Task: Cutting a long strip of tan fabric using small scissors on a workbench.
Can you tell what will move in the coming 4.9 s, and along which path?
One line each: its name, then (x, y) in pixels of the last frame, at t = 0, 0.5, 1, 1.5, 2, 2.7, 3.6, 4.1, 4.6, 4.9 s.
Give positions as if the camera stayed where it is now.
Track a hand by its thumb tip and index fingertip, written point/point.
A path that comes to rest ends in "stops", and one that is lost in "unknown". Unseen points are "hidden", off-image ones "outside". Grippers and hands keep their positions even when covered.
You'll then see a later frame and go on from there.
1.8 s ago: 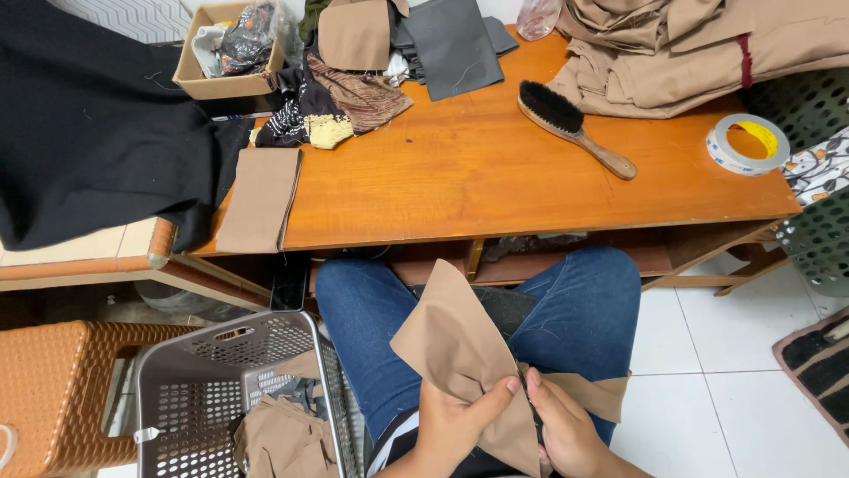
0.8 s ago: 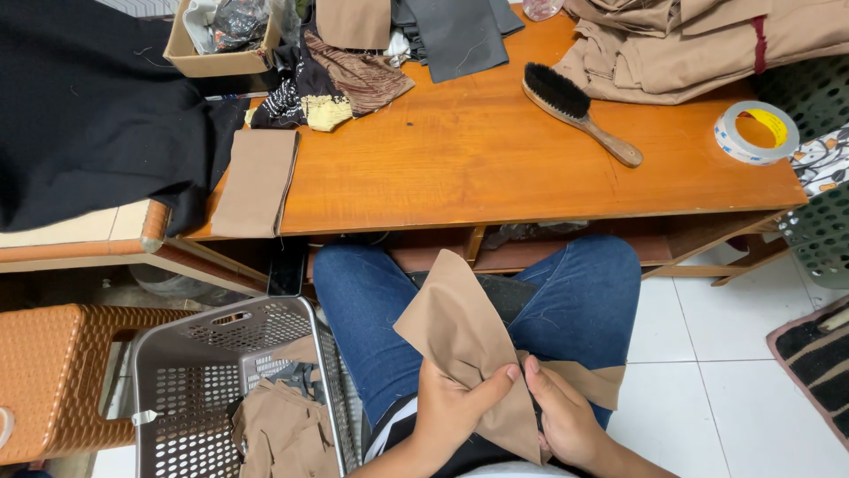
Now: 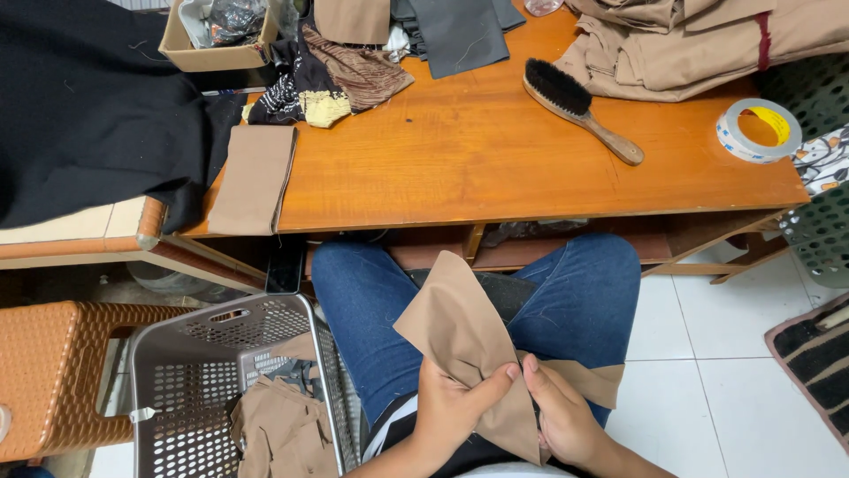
small black scissors: (535, 401) (536, 401) (534, 388) (533, 390) (533, 390) (530, 376) (529, 392) (527, 391) (529, 391) (527, 383)
left hand: (513, 365)/(496, 363) (515, 365)/(497, 357) (520, 369)/(502, 361) (521, 367)/(504, 354) (521, 367)/(504, 349) (512, 356)/(502, 341) (500, 356)/(408, 293) (499, 351)/(380, 303) (510, 363)/(386, 311) (506, 361)/(380, 319)
right hand: (529, 359)/(520, 404) (531, 357)/(516, 402) (534, 355)/(522, 396) (531, 349)/(514, 398) (530, 349)/(508, 391) (533, 359)/(492, 357) (529, 359)/(495, 370) (529, 358)/(499, 385) (533, 353)/(523, 391) (533, 353)/(523, 390)

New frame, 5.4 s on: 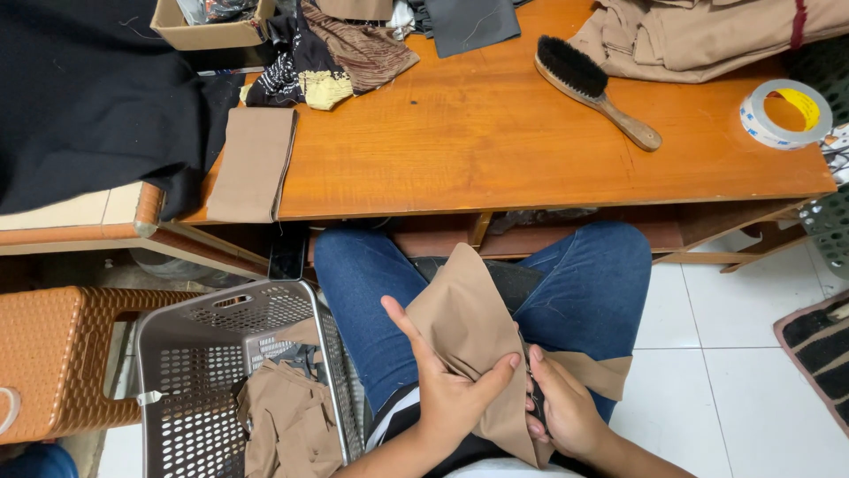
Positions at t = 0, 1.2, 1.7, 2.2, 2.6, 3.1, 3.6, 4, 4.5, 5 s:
long tan fabric strip: (483, 339) (485, 338) (484, 338) (491, 344) (477, 361) (453, 342) (465, 356) (475, 369) (473, 368) (468, 356)
small black scissors: (533, 382) (533, 388) (532, 388) (529, 364) (530, 361) (523, 364) (522, 371) (527, 379) (529, 383) (525, 387)
left hand: (513, 355)/(386, 305) (515, 355)/(391, 302) (515, 356)/(392, 302) (478, 338)/(376, 300) (426, 309)/(461, 299) (337, 292)/(381, 264) (455, 335)/(458, 300) (460, 336)/(478, 312) (464, 340)/(434, 266) (488, 360)/(419, 268)
right hand: (538, 348)/(526, 388) (535, 347)/(525, 388) (533, 346)/(525, 388) (524, 377)/(489, 353) (505, 371)/(498, 365) (494, 374)/(500, 375) (493, 381)/(503, 381) (496, 389)/(522, 386) (501, 394)/(523, 390) (526, 361)/(492, 372)

